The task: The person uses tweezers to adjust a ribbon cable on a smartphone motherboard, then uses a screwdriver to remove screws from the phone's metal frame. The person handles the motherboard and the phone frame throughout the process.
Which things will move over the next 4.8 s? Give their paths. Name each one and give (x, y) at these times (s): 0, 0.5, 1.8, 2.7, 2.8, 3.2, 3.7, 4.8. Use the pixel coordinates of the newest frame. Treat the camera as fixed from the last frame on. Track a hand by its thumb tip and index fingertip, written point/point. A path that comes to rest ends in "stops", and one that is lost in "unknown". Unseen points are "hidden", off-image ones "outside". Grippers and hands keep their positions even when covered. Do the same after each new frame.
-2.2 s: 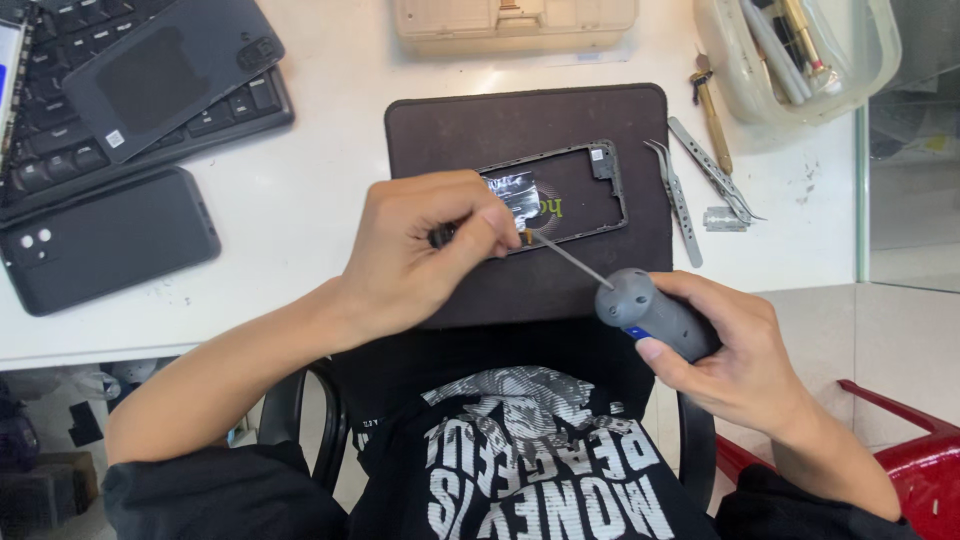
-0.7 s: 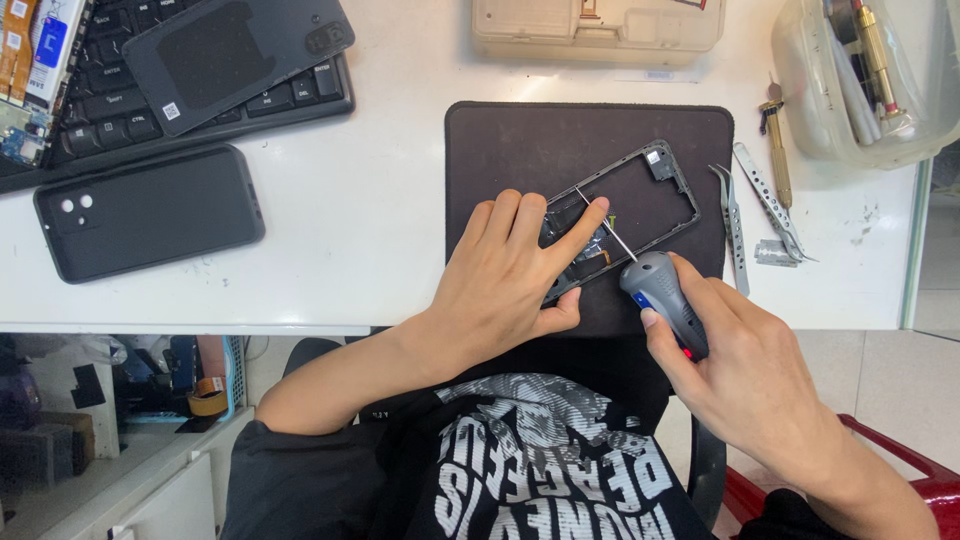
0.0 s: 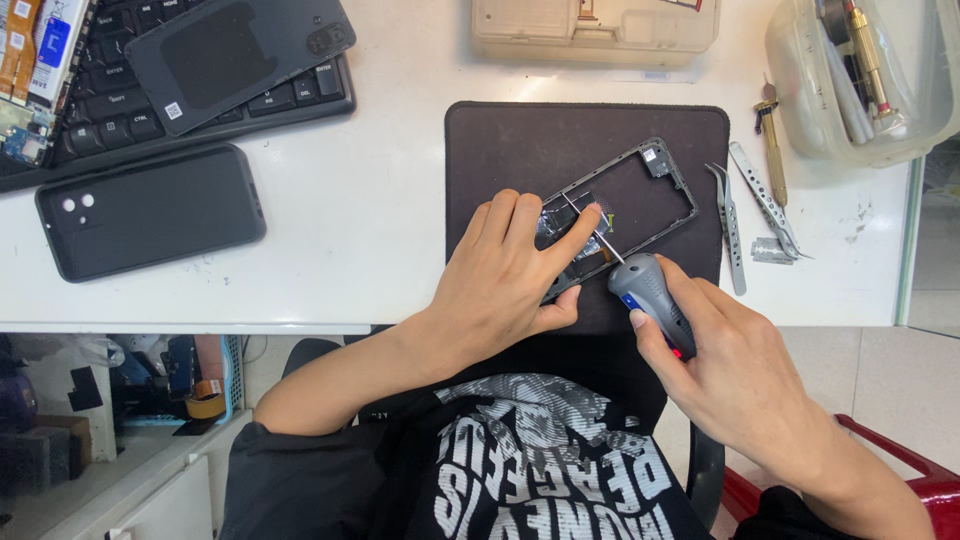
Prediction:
left hand: (568, 292)/(593, 210) (568, 291)/(590, 213) (572, 295)/(555, 182) stops

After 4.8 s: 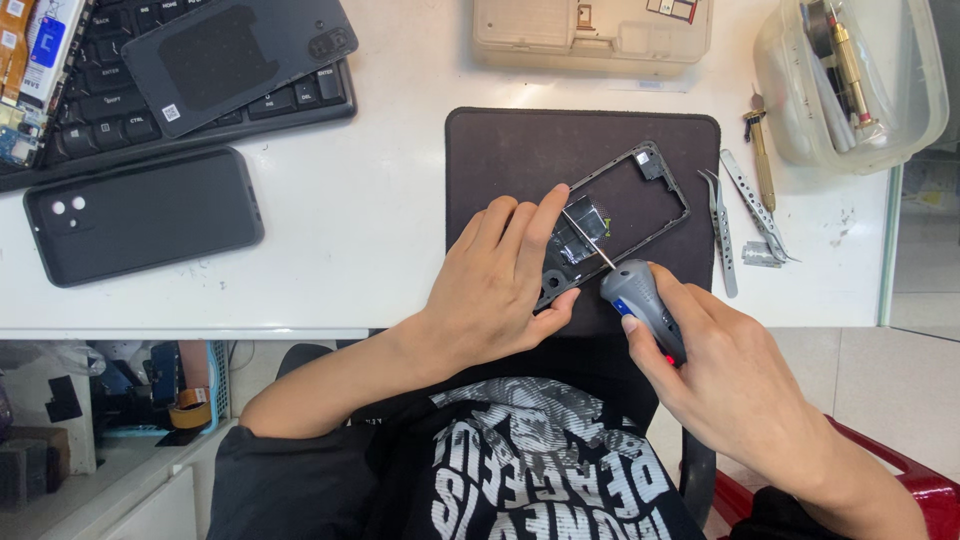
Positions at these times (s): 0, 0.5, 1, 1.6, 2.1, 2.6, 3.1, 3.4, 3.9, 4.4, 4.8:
gray electric screwdriver-like tool: (636, 297) (640, 292) (625, 300) (623, 301) (620, 303) (617, 305) (624, 299) (618, 305) (622, 301) stops
left hand: (572, 297)/(556, 186) (573, 297)/(555, 187) (574, 318)/(522, 194) (570, 316)/(526, 207) stops
right hand: (623, 321)/(644, 259) (627, 317)/(646, 259) (615, 327)/(632, 262) (611, 327)/(628, 266) stops

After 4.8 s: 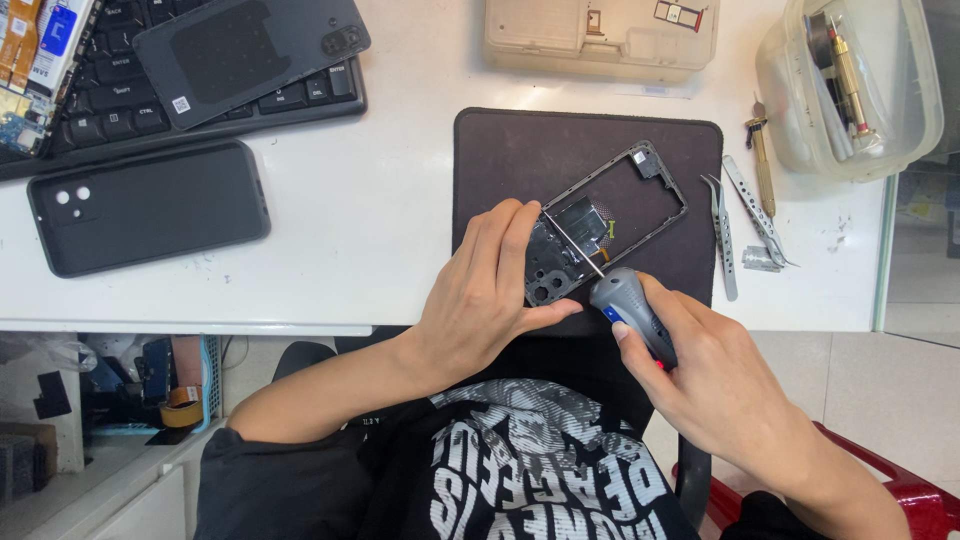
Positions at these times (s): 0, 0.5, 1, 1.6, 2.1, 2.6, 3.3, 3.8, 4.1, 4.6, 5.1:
gray electric screwdriver-like tool: (624, 301) (648, 286) (653, 262) (646, 260) (639, 261) (642, 261) (629, 258) (636, 260) (629, 259) (630, 259) (647, 261)
dark gray phone midframe: (593, 225) (583, 239) (574, 255) stops
left hand: (575, 317)/(529, 205) (548, 321)/(525, 206) (525, 321)/(516, 202) (530, 320)/(519, 192) (530, 319)/(517, 187) stops
right hand: (614, 330)/(627, 273) (647, 319)/(655, 248) (666, 301)/(666, 229) (657, 299)/(654, 224) (644, 300)/(644, 222) (655, 300)/(650, 223) (638, 297)/(633, 217) (648, 297)/(641, 220) (637, 297)/(633, 219) (638, 298)/(634, 221) (656, 299)/(652, 223)

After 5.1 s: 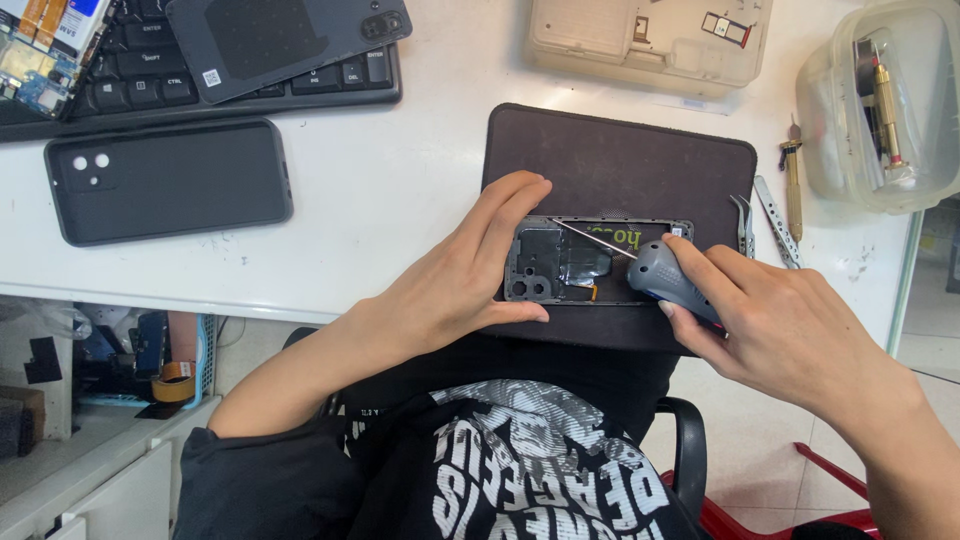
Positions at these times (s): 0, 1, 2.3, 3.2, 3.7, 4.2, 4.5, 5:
gray electric screwdriver-like tool: (663, 274) (642, 271) (646, 339) (643, 280) (643, 269) stops
left hand: (543, 324)/(543, 186) (543, 326)/(541, 186) (454, 193)/(467, 181) (444, 204)/(455, 181) (516, 325)/(509, 190) (520, 311)/(513, 191) (522, 308)/(518, 187) (522, 305)/(519, 184)
right hand: (669, 314)/(671, 237) (646, 310)/(650, 234) (649, 368)/(643, 312) (648, 320)/(650, 238) (647, 311)/(650, 231) (646, 309)/(649, 231) (646, 310)/(643, 229) (640, 310)/(641, 229)

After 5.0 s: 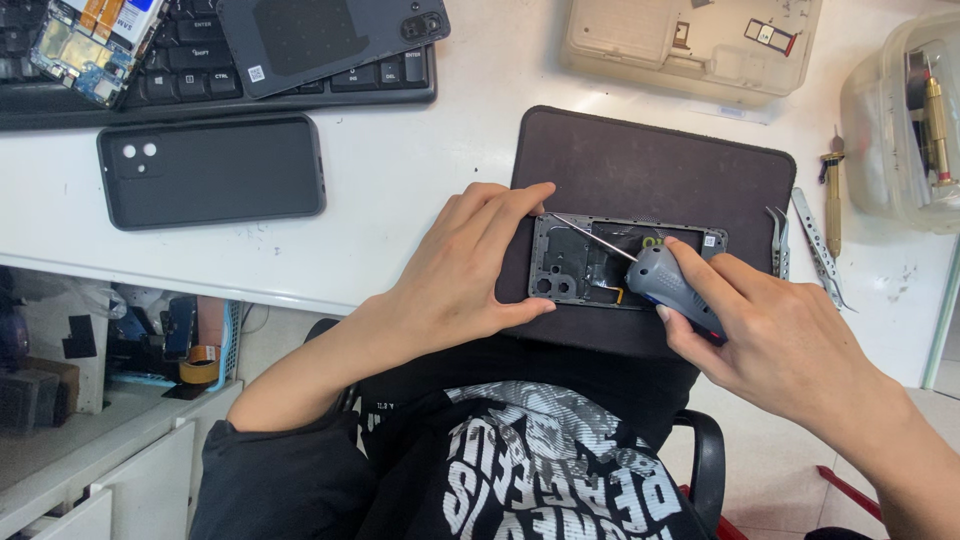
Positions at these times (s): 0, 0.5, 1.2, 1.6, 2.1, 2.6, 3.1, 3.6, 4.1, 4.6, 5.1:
gray electric screwdriver-like tool: (663, 279) (655, 277) (654, 279) (654, 281) (651, 281) (671, 259) (690, 246) stops
dark gray phone midframe: (626, 264) (625, 264) (625, 262) (627, 263) (626, 263) (619, 278) (605, 297) (601, 298) (615, 289) (612, 288) (602, 295)
left hand: (544, 308)/(547, 186) (544, 308)/(547, 186) (545, 308)/(544, 183) (547, 309)/(543, 179) (547, 310)/(544, 180) (540, 307)/(545, 177) (521, 290)/(549, 166) (537, 309)/(565, 241) (586, 348)/(581, 256) (553, 320)/(583, 263) (538, 308)/(576, 266)
right hand: (664, 320)/(669, 237) (657, 318)/(662, 236) (653, 318)/(660, 235) (653, 319)/(661, 237) (651, 321)/(657, 240) (673, 300)/(672, 221) (703, 290)/(689, 207) (705, 286)/(693, 206) (698, 288)/(691, 207) (700, 286)/(686, 207) (705, 286)/(696, 205)

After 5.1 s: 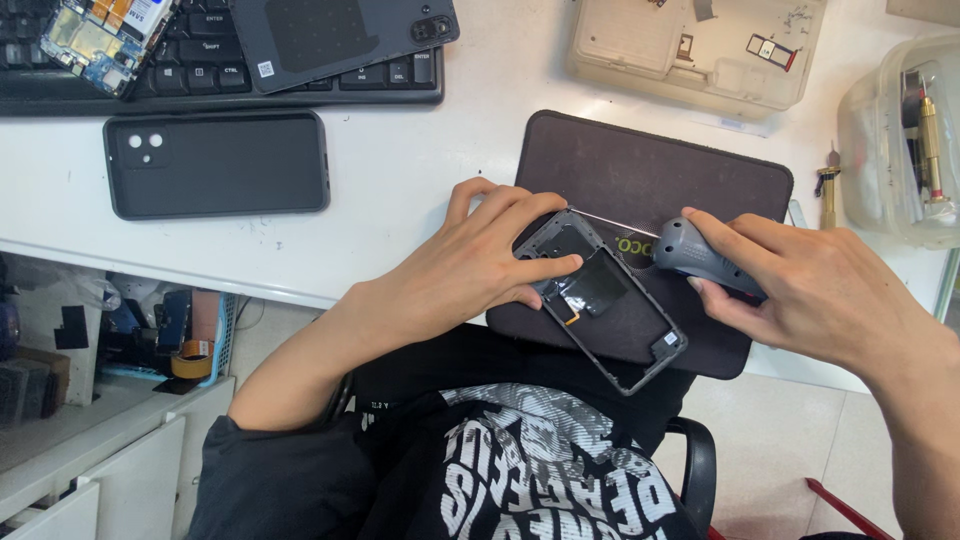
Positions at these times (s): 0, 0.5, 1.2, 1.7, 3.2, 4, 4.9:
gray electric screwdriver-like tool: (690, 251) (705, 264) (702, 330) (764, 351) (735, 320) (734, 309) (735, 309)
dark gray phone midframe: (600, 300) (593, 306) (593, 282) (585, 282) (571, 271) stops
left hand: (536, 312)/(575, 271) (600, 361)/(585, 244) (594, 298)/(604, 270) (487, 263)/(479, 251) (589, 418)/(625, 302) (596, 398)/(619, 280) (599, 392)/(621, 280)
right hand: (702, 295)/(695, 215) (710, 306)/(714, 227) (716, 369)/(709, 285) (765, 390)/(764, 309) (735, 357)/(755, 285) (741, 351)/(758, 282) (740, 350)/(757, 282)

